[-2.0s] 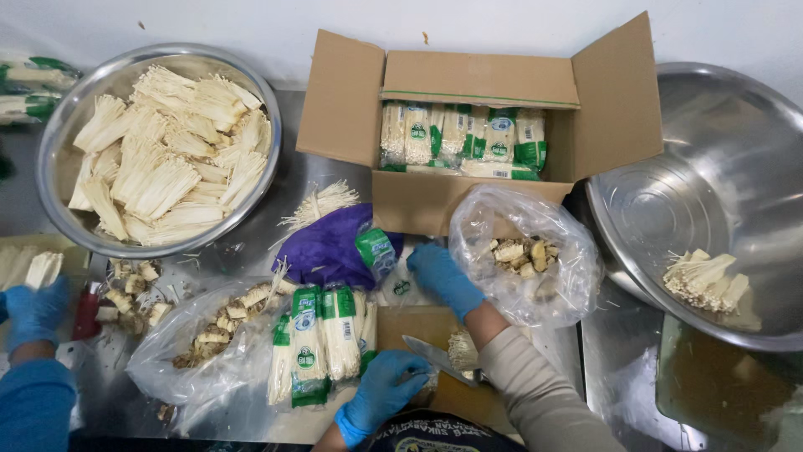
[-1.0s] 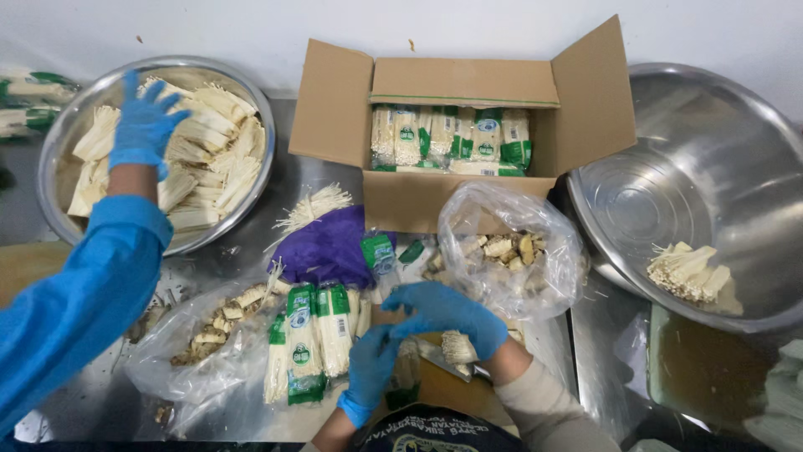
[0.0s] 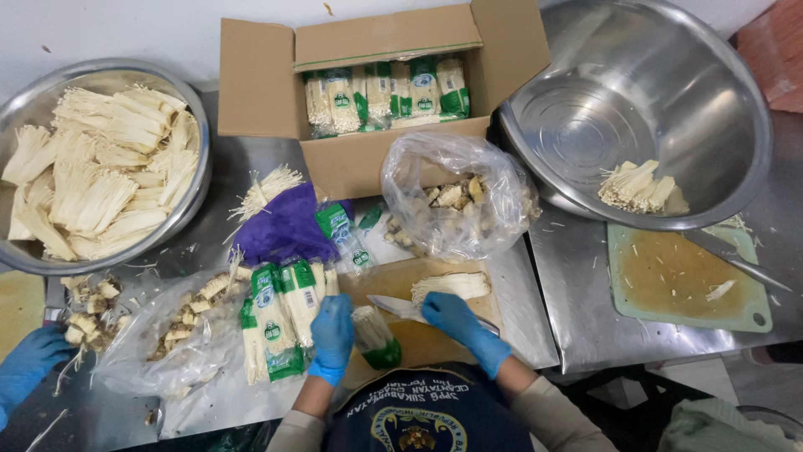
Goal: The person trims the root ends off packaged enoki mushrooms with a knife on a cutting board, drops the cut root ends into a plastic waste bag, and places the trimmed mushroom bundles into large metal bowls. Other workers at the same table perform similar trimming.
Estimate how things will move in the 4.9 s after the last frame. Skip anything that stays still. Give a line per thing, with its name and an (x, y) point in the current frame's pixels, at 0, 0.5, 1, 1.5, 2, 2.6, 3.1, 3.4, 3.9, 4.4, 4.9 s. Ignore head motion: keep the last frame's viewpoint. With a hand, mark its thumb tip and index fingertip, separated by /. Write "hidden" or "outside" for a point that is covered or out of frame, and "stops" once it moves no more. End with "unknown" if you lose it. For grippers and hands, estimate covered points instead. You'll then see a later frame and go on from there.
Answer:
steel kitchen knife: (424, 315) (423, 317) (481, 324) stops
enoki mushroom bundle: (374, 334) (347, 328) (413, 302) (417, 303) (421, 301) (422, 300) (435, 280) (453, 269) (487, 269) (433, 310) (456, 289)
green and clear plastic wrapper: (379, 344) (353, 338) (408, 319) (410, 321) (411, 334) (408, 328) (395, 323) (376, 316) (318, 230) stops
left hand: (347, 305)/(350, 296) (314, 306)/(318, 299) (401, 314)/(387, 296) (408, 296)/(402, 299) (425, 305)/(417, 308) (415, 316)/(405, 306) (401, 352)/(389, 292) (375, 350)/(370, 302) (346, 261)/(324, 239) (440, 285)/(455, 293) (466, 288)/(477, 277)
right hand: (421, 305)/(423, 309) (431, 338)/(425, 310) (436, 273)/(401, 277) (444, 271)/(408, 272) (437, 271)/(408, 272) (440, 273)/(420, 265) (450, 260)/(434, 253) (474, 250)/(461, 239) (482, 267)/(490, 248) (434, 349)/(422, 318) (475, 337)/(473, 316)

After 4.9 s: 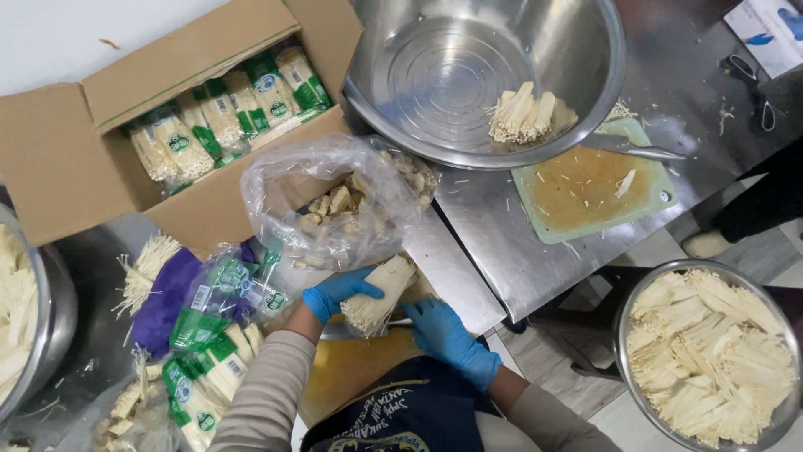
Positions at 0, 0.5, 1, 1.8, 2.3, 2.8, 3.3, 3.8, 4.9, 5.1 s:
steel kitchen knife: (383, 326) (437, 348) (473, 315) (433, 302) (424, 310) (419, 307) (417, 305) (416, 294) (397, 294) (406, 310)
enoki mushroom bundle: (373, 302) (373, 302) (373, 302) (373, 302) (373, 302) (373, 302) (374, 296) (380, 288) (358, 287) (365, 290)
enoki mushroom bundle: (379, 295) (374, 296) (377, 293) (339, 319) (289, 367) (302, 354) (292, 356) stops
left hand: (385, 292)/(397, 273) (375, 295)/(386, 276) (385, 292)/(394, 274) (344, 315)/(352, 289) (294, 356)/(297, 339) (302, 342)/(297, 329) (386, 329)/(369, 293) (403, 290)/(386, 259) (369, 294)/(347, 270) (374, 293)/(357, 274)
right hand: (415, 332)/(407, 312) (466, 361)/(456, 341) (493, 343)/(488, 321) (450, 330)/(448, 309) (447, 334)/(447, 313) (444, 339)/(444, 316) (444, 341)/(445, 313) (448, 333)/(446, 318) (421, 324)/(417, 300) (387, 334)/(386, 290)

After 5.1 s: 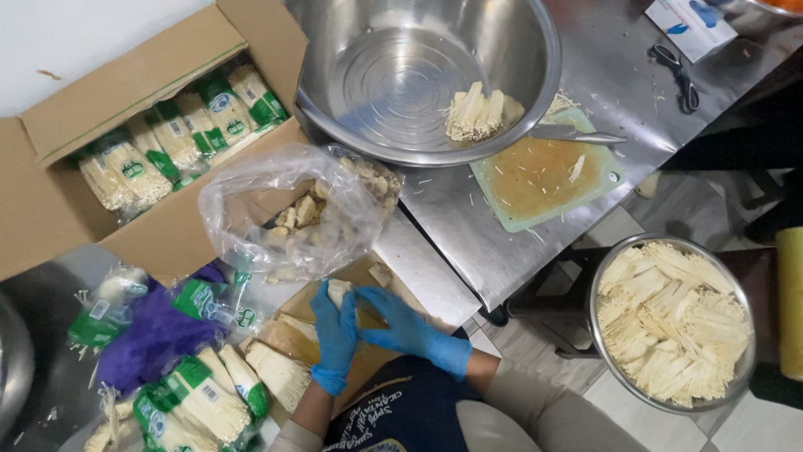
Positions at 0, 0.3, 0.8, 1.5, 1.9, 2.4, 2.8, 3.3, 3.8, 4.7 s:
steel kitchen knife: (380, 308) (396, 332) (396, 332) (396, 332) (339, 318) (330, 338) (323, 340) (341, 326) (363, 304) (375, 332)
enoki mushroom bundle: (339, 295) (391, 295) (483, 214) (486, 220) stops
thin tuft of enoki strands: (299, 328) (299, 328) (299, 328) (299, 328) (305, 344) hidden hidden hidden hidden (307, 353)
left hand: (349, 298)/(330, 281) (379, 295)/(366, 271) (292, 354)/(278, 349) (295, 364)/(244, 350) (303, 321)/(286, 331) (311, 330)/(299, 321) (305, 328)/(304, 326) (314, 325)/(301, 319) (307, 308)/(302, 307) (388, 275)/(401, 255)
right hand: (365, 336)/(359, 292) (401, 291)/(385, 269) (467, 209)/(479, 194) (335, 327)/(335, 312) (380, 332)/(376, 306) (378, 341)/(367, 322) (368, 336)/(359, 329) (387, 332)/(383, 318) (397, 319)/(397, 305) (398, 341)/(395, 320)

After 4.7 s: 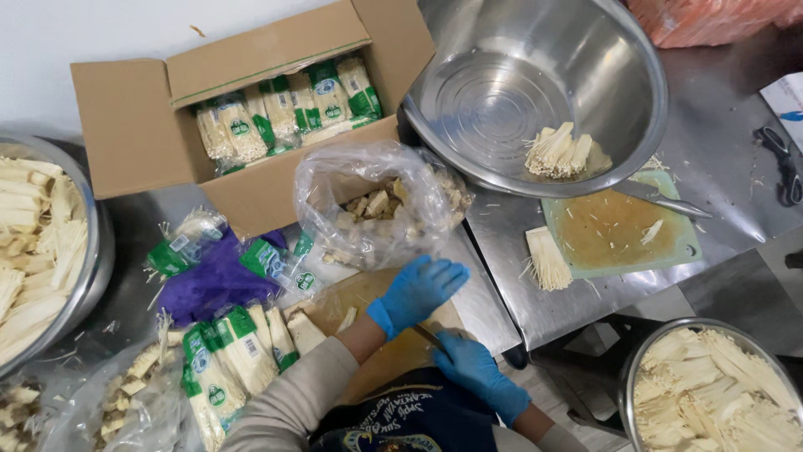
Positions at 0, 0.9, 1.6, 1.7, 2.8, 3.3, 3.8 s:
steel kitchen knife: (427, 335) (364, 294) (343, 299) (321, 302) (440, 310) (426, 304) (425, 304)
enoki mushroom bundle: (305, 333) (293, 320) (319, 340) (314, 344) (402, 312) (389, 311) (389, 310)
left hand: (449, 285)/(467, 269) (330, 332)/(303, 297) (328, 340)/(281, 315) (326, 344)/(278, 321) (423, 305)/(418, 273) (420, 310)/(403, 282) (417, 307)/(400, 281)
right hand: (435, 351)/(436, 330) (378, 316)/(374, 291) (364, 325)/(355, 306) (352, 328)/(341, 309) (458, 337)/(457, 317) (448, 338)/(446, 316) (440, 333)/(443, 321)

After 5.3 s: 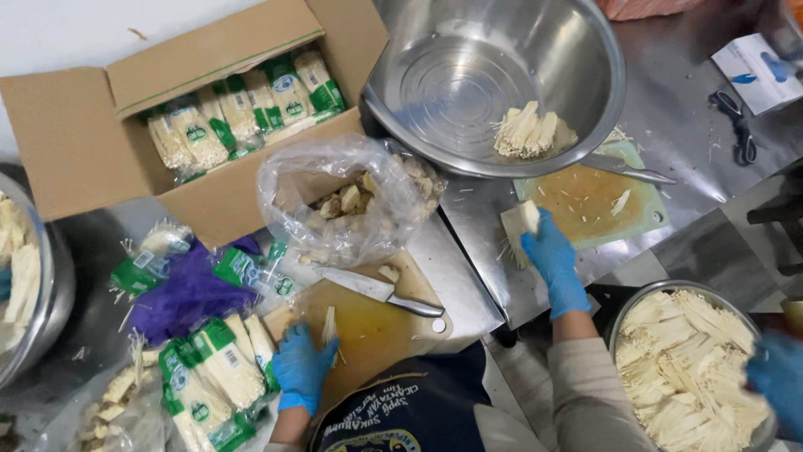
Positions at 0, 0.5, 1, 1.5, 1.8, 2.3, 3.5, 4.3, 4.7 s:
enoki mushroom bundle: (529, 220) (513, 222) (521, 233) stops
green and clear plastic wrapper: (148, 264) (148, 264) (148, 264) (148, 264) (148, 264) (166, 258) outside outside (285, 441)
green and clear plastic wrapper: (251, 274) (251, 274) (251, 274) (258, 277) (284, 265) (321, 300) outside hidden hidden
thin tuft of enoki strands: (330, 329) (329, 329) (327, 349) (290, 356) (147, 299) (161, 230) (142, 233) stops
left hand: (333, 340)/(304, 323) (321, 342)/(312, 326) (321, 354)/(312, 327) (267, 367)/(260, 348) (117, 312)/(98, 297) (160, 260)/(151, 232) outside/(306, 446) (281, 436)/(286, 426) (264, 432)/(277, 431)
right hand: (521, 234)/(536, 205) (482, 241)/(515, 207) (327, 344)/(317, 322) (278, 301)/(275, 285) (306, 301)/(308, 292) (355, 324)/(354, 317) (318, 352)/(318, 348) (143, 281)/(129, 278) (244, 265)/(241, 263)

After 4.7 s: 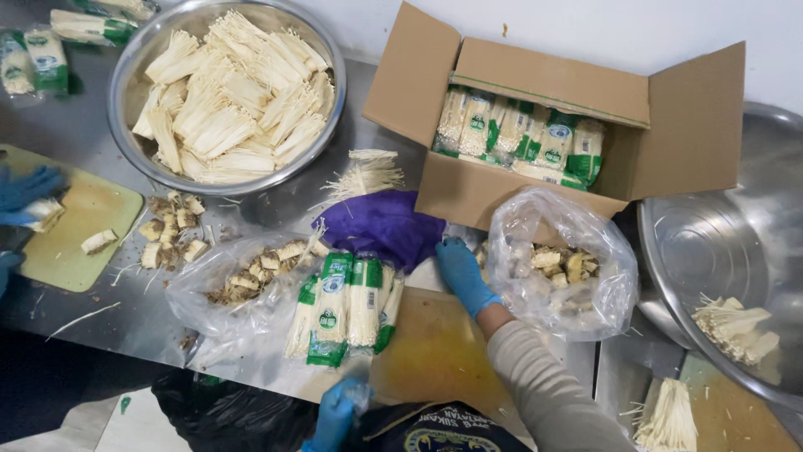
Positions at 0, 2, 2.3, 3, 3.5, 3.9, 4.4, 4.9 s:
green and clear enoki packet: (330, 308) (330, 308) (330, 308) (330, 308) (340, 314) (356, 312) (440, 378) (440, 381)
left hand: (360, 379)/(369, 387) (90, 296)/(92, 289) (81, 285)/(83, 279) (310, 243)/(306, 243) (372, 259)/(340, 243) (369, 326)/(341, 288) (442, 356)/(447, 353) (453, 356)/(457, 352)

